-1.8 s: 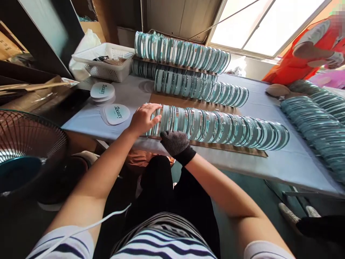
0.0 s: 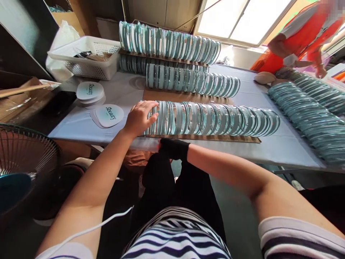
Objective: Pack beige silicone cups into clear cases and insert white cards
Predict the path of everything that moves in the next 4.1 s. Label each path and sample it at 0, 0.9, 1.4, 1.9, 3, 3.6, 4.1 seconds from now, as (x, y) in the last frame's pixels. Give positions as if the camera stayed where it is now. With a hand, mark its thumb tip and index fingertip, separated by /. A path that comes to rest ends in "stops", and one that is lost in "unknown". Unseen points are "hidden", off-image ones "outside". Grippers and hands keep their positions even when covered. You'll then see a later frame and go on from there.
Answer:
left hand: (156, 114)/(158, 106) (175, 114)/(176, 106) (174, 113)/(175, 106) (189, 115)/(189, 106) (184, 115)/(186, 106) unknown

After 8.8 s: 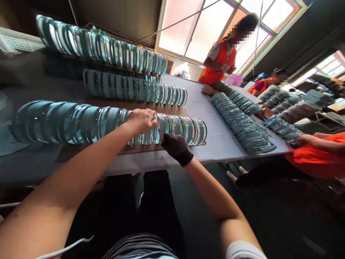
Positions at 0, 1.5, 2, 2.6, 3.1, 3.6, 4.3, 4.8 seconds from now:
left hand: (156, 120)/(154, 114) (174, 126)/(170, 116) (187, 127)/(182, 114) (187, 129)/(182, 117) (186, 129)/(182, 116) (197, 134)/(195, 118) (196, 134)/(193, 119) (186, 131)/(190, 116)
right hand: (163, 138)/(165, 140) (177, 146)/(177, 148) (189, 115)/(188, 116) (191, 126)/(191, 126) (187, 147)/(187, 148) (194, 118)/(192, 117) (197, 149)/(195, 149) (194, 149)/(194, 148)

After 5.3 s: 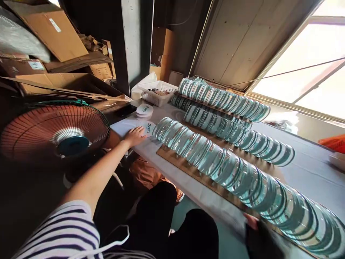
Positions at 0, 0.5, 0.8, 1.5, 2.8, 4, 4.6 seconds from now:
stack of white printed cards: (146, 129) (141, 143) (140, 147) (194, 172) (344, 195) outside outside
left hand: (145, 134)/(145, 128) (135, 155)/(137, 145) (128, 149)/(135, 152) (189, 178)/(188, 175) (324, 189)/(319, 182) (338, 195)/(338, 192) (335, 180)/(326, 172)

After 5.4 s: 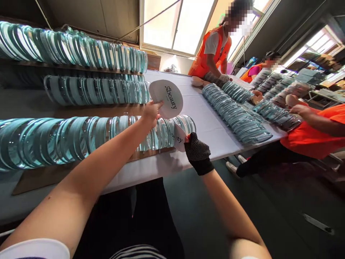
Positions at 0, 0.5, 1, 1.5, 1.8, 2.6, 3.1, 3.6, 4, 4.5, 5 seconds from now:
stack of white printed cards: (166, 99) (167, 98) (169, 96) (159, 102) (157, 94) (152, 94) (151, 95) (146, 103) (134, 85) (134, 92) (132, 92)
white printed card: hidden hidden hidden hidden (196, 114) (164, 135) hidden hidden hidden hidden hidden
white printed card: hidden hidden hidden hidden hidden hidden hidden hidden (170, 147) (152, 150) (148, 135)
left hand: (166, 100)/(163, 95) (167, 100)/(165, 96) (168, 100)/(167, 98) (159, 108)/(159, 106) (155, 100)/(155, 98) (150, 98)/(149, 94) (149, 98)/(149, 96) (144, 109)/(146, 107) (130, 91)/(131, 89) (129, 93)/(128, 89) (129, 94)/(129, 90)
right hand: (185, 135)/(187, 136) (177, 139)/(175, 139) (189, 108)/(191, 103) (173, 116)/(177, 102) (196, 129)/(197, 126) (169, 138)/(170, 139) (163, 140)/(160, 140) (158, 120)/(162, 102) (184, 151)/(188, 143) (158, 151)/(160, 140) (152, 137)/(155, 137)

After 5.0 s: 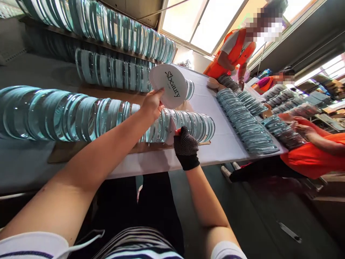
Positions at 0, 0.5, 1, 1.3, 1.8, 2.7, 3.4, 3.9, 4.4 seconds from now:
stack of white printed cards: (168, 86) (168, 86) (167, 92) (160, 81) (157, 82) (152, 80) (106, 71) (156, 107) (143, 88)
white printed card: hidden hidden hidden (212, 105) (157, 130) hidden hidden hidden hidden
left hand: (166, 87)/(164, 83) (166, 87)/(165, 83) (165, 95)/(164, 95) (157, 86)/(158, 85) (152, 82)/(152, 80) (152, 80)/(151, 78) (109, 81)/(108, 75) (152, 113)/(150, 110) (144, 98)/(143, 97)
right hand: (177, 133)/(177, 134) (171, 140)/(165, 138) (176, 112)/(182, 94) (207, 127)/(209, 121) (162, 138)/(164, 128) (151, 141)/(146, 144) (178, 136)/(178, 139) (161, 132)/(185, 112) (205, 139)/(205, 131)

